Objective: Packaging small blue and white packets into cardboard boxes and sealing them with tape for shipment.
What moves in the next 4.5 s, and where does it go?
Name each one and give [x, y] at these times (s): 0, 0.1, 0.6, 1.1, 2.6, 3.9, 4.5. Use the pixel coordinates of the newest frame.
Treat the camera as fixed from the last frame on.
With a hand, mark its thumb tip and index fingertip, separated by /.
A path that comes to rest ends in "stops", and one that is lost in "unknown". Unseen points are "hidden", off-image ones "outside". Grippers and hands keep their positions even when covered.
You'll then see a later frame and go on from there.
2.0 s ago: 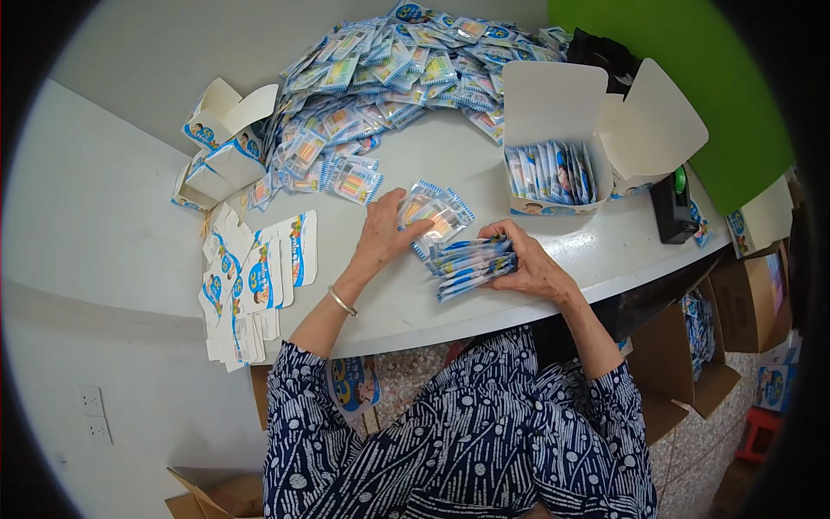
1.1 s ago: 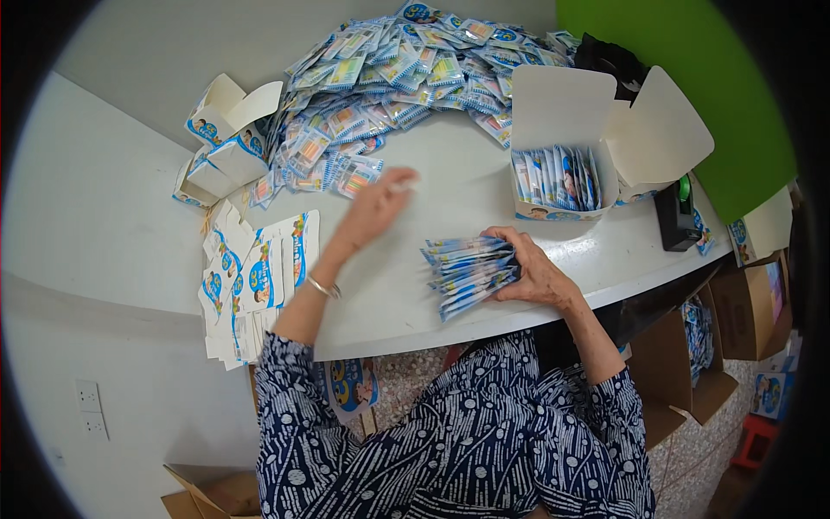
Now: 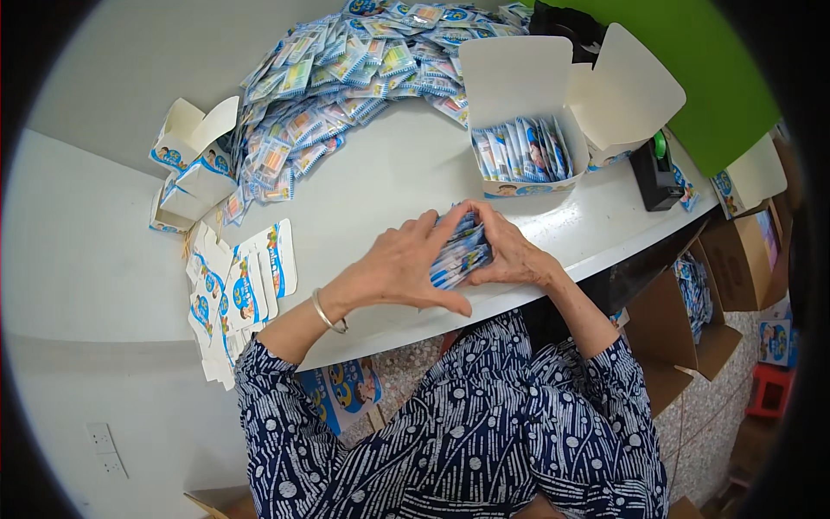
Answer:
white and blue cardboard box: [521, 130] [521, 130] [522, 129] [504, 139] [486, 143] [289, 209] [289, 209]
white and blue cardboard box: [621, 101] [621, 101] [621, 101] [621, 101] [621, 101] [590, 98] [579, 104]
stack of blue and white packets: [459, 248] [459, 247] [442, 221] [517, 151] [293, 225] stops
blue and white packet: hidden hidden hidden hidden hidden [427, 131] [444, 133]
left hand: [459, 288]/[458, 211] [456, 293]/[463, 211] [459, 257]/[433, 167] [520, 181]/[489, 106] [428, 146]/[418, 143] [436, 181]/[472, 154] [467, 183]/[435, 157]
right hand: [465, 285]/[461, 204] [464, 283]/[462, 203] [579, 155]/[586, 154] [513, 194]/[527, 205] [517, 182]/[526, 187] [586, 161]/[590, 160] [485, 200]/[504, 196]

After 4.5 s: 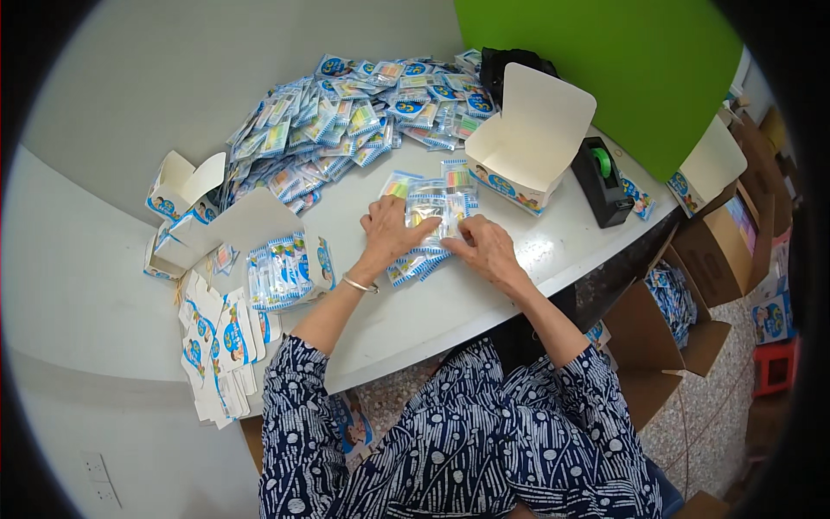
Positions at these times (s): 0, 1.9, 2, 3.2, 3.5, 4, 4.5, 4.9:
stack of blue and white packets: hidden [519, 237] [522, 236] [546, 233] [539, 234] [499, 257] [502, 274] [485, 289]
blue and white packet: hidden [473, 225] [473, 225] [482, 238] [475, 261] hidden hidden hidden
left hand: [433, 226]/[404, 205] [434, 232]/[448, 203] [435, 233]/[449, 205] [480, 247]/[472, 222] [470, 265]/[471, 242] [486, 271]/[497, 231] [483, 293]/[494, 246] [468, 247]/[472, 235]
right hand: [449, 241]/[467, 235] [527, 236]/[524, 223] [529, 235]/[525, 222] [557, 230]/[553, 223] [548, 230]/[545, 223] [503, 264]/[500, 247] [495, 299]/[516, 228] [496, 304]/[519, 236]

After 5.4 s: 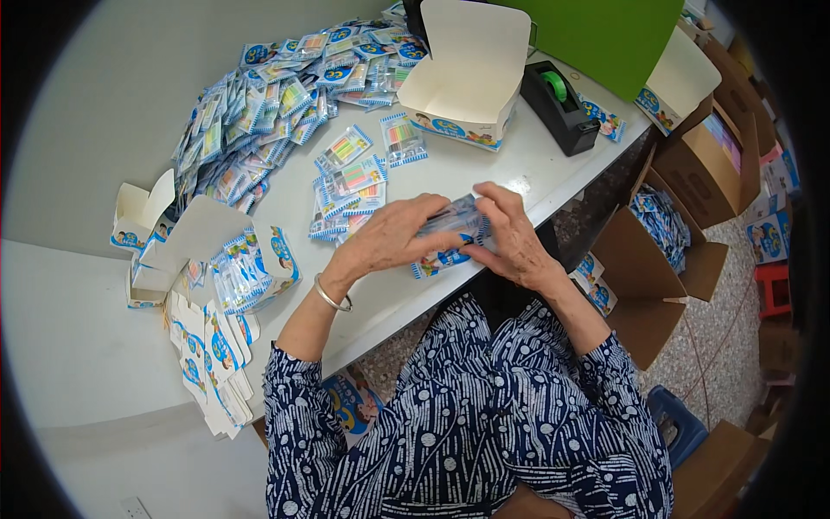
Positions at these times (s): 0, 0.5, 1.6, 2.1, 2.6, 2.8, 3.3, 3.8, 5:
stack of blue and white packets: [453, 237] [449, 251] [428, 250] stops
blue and white packet: [342, 149] [342, 149] [342, 149] [350, 152] [369, 141] [409, 210] hidden hidden hidden
left hand: [449, 239]/[443, 210] [435, 270]/[428, 229] [367, 194]/[354, 177] [352, 156]/[337, 141] [363, 156]/[350, 141] [402, 218]/[393, 193] [418, 216]/[418, 203] [346, 152]/[338, 157] [322, 185]/[292, 180]
right hand: [470, 250]/[472, 201] [470, 266]/[464, 218] [451, 267]/[441, 219] [447, 267]/[439, 229] [454, 266]/[444, 225] [448, 264]/[442, 222] [455, 266]/[438, 216] [451, 270]/[440, 223] [451, 266]/[441, 224]

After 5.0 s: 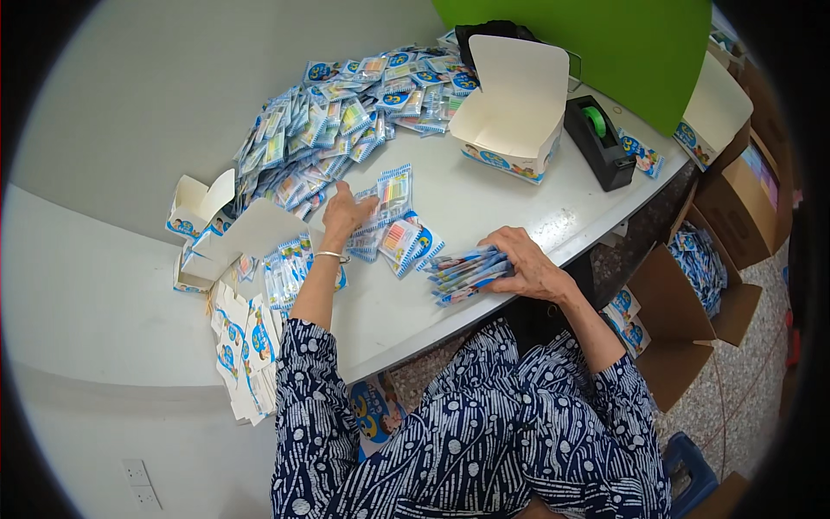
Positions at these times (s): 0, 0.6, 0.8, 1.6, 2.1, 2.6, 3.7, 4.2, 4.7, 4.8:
blue and white packet with orange contents: hidden [406, 186] [425, 187] stops
small bunch of blue and white packets: [401, 241] [401, 241] [401, 241] [401, 241] [401, 241] [401, 241] [399, 259] [393, 277] [403, 238] [439, 226]
left hand: [375, 202]/[347, 195] [386, 181]/[372, 176] [372, 206]/[358, 201] [379, 241]/[359, 239] [370, 237]/[354, 233] [361, 249]/[360, 231] [381, 263]/[405, 245] [374, 291]/[390, 267] [403, 257]/[395, 229] [432, 247]/[424, 216]

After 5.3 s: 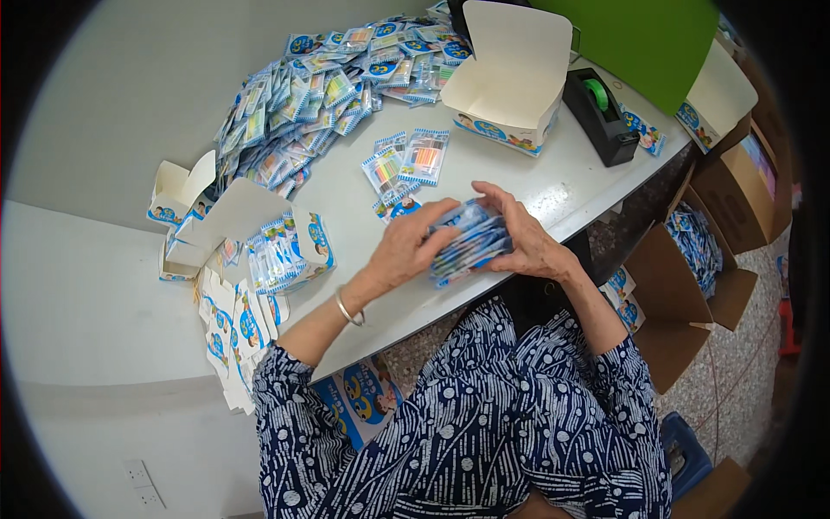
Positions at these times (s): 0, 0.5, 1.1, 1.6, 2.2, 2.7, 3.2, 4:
blue and white packet: [402, 208] [403, 216] [374, 222] [429, 229] hidden hidden hidden hidden
left hand: [455, 236]/[454, 207] [419, 219]/[396, 201] [375, 235]/[370, 209] [433, 219]/[444, 211] [453, 250]/[450, 210] [461, 281]/[461, 214] [416, 181]/[395, 162] [445, 161]/[408, 145]
right hand: [485, 268]/[480, 194] [494, 274]/[474, 210] [492, 272]/[476, 209] [488, 275]/[472, 203] [490, 277]/[474, 205] [485, 275]/[470, 194] [488, 272]/[467, 217] [485, 273]/[464, 216]

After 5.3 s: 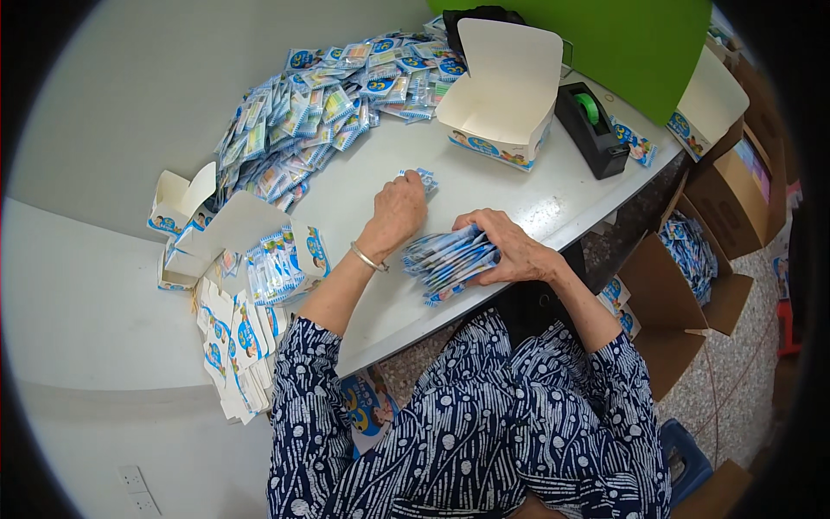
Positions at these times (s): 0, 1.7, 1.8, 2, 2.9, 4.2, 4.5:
white and blue cardboard box: [499, 100] [490, 102] [495, 102] [499, 106] [499, 108] [515, 92] [515, 94]
stack of blue and white packets: [451, 261] [500, 111] [508, 114] [514, 127] [494, 129] [505, 115] [505, 115]
handful of loose blue and white packets: hidden hidden hidden hidden hidden [409, 135] [417, 196]
left hand: [421, 196]/[409, 187] [514, 125]/[480, 84] [517, 131]/[482, 86] [521, 153]/[488, 110] [525, 163]/[527, 130] [405, 171]/[427, 143] [407, 243]/[411, 181]
right hand: [475, 284]/[459, 231] [526, 177]/[526, 156] [526, 178]/[525, 157] [526, 182]/[525, 160] [542, 168]/[545, 143] [529, 159]/[540, 133] [477, 200]/[484, 167]

